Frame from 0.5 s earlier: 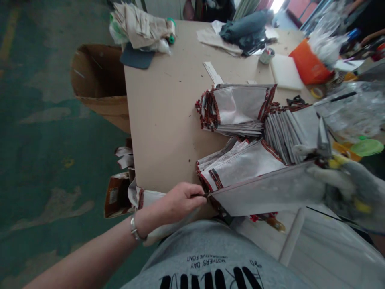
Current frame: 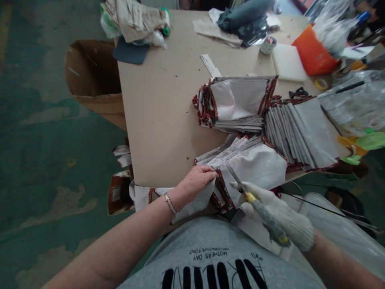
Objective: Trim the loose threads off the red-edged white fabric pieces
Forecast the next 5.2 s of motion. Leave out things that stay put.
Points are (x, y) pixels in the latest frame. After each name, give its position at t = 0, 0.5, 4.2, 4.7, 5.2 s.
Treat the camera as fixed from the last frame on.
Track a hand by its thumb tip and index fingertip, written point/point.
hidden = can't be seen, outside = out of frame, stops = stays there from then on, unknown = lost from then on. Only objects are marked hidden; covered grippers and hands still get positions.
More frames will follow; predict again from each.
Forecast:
red-edged white fabric piece: hidden hidden (250, 207) (251, 189) (252, 173)
red-edged white fabric piece: hidden hidden (147, 225) (187, 207) (191, 205)
left hand: (219, 176)/(217, 180) (219, 180)/(220, 183) (190, 206)/(188, 213) (215, 178)/(215, 181) (216, 178)/(215, 181)

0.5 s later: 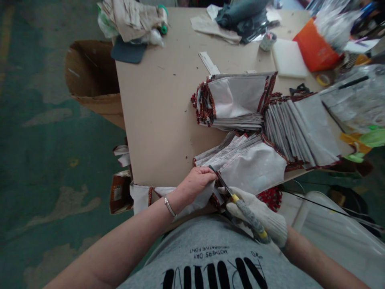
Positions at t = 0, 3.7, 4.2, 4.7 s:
red-edged white fabric piece: hidden (247, 206) (249, 187) (250, 171)
red-edged white fabric piece: hidden (144, 224) (185, 206) (188, 204)
left hand: (217, 179)/(217, 182) (187, 205)/(186, 212) (213, 176)/(213, 180) (214, 177)/(212, 179)

